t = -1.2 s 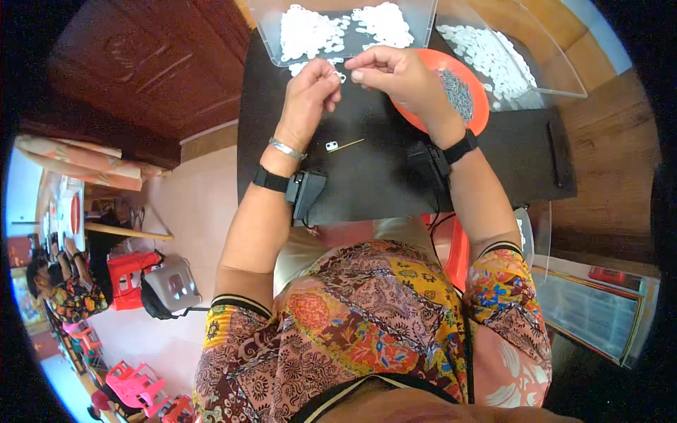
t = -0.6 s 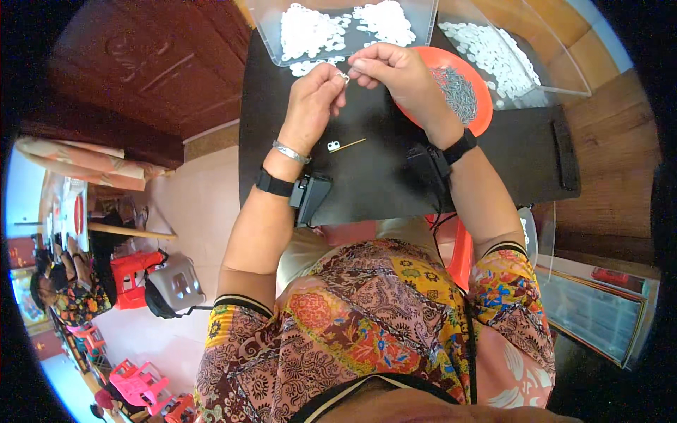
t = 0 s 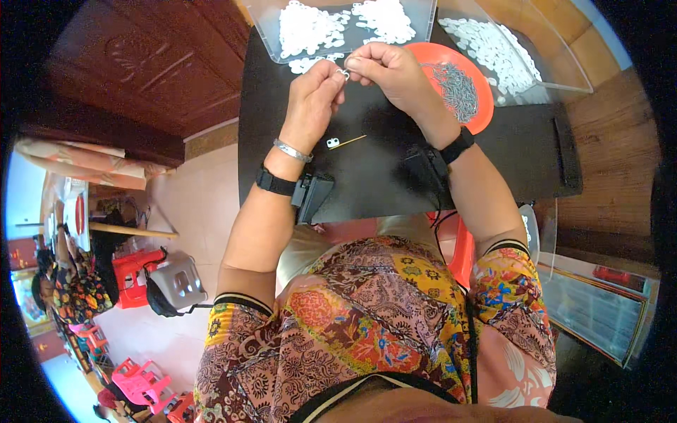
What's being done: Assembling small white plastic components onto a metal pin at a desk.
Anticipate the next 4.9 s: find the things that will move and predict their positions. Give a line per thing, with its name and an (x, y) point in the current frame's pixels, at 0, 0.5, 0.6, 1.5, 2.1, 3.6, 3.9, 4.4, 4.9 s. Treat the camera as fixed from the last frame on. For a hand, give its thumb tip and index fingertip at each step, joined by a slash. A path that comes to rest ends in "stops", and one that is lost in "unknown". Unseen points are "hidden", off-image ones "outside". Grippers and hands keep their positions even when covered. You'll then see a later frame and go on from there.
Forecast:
white plastic component: hidden hidden hidden hidden hidden (322, 77) (356, 58) (352, 57) (349, 60)
left hand: (340, 74)/(343, 86) (341, 75)/(343, 88) (341, 76)/(343, 88) (342, 80)/(340, 94) (291, 58)/(299, 66) (282, 54)/(291, 59) (332, 68)/(338, 75) (340, 73)/(345, 82) (341, 76)/(347, 85)

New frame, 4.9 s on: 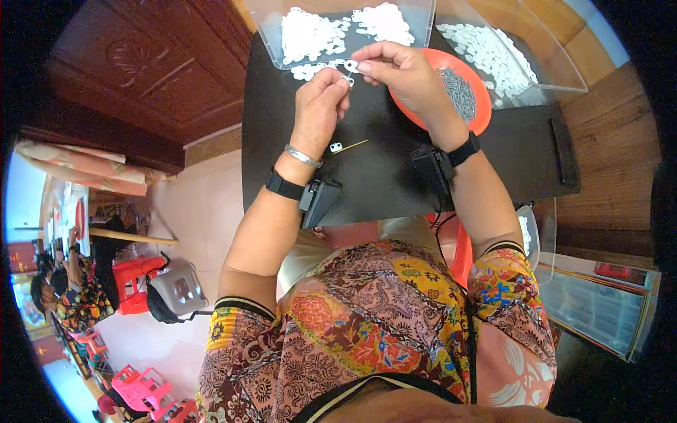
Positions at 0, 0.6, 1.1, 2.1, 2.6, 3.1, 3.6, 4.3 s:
white plastic component: (351, 66) (346, 73) (344, 74) (347, 78) stops
left hand: (344, 81)/(349, 91) (344, 81)/(348, 91) (341, 83)/(343, 95) (332, 74)/(342, 86) stops
right hand: (364, 66)/(353, 60) (358, 73)/(349, 66) (355, 74)/(347, 69) (348, 90)/(346, 74) (348, 90)/(343, 73) (346, 90)/(342, 72) (344, 92)/(341, 74) (347, 91)/(348, 80)

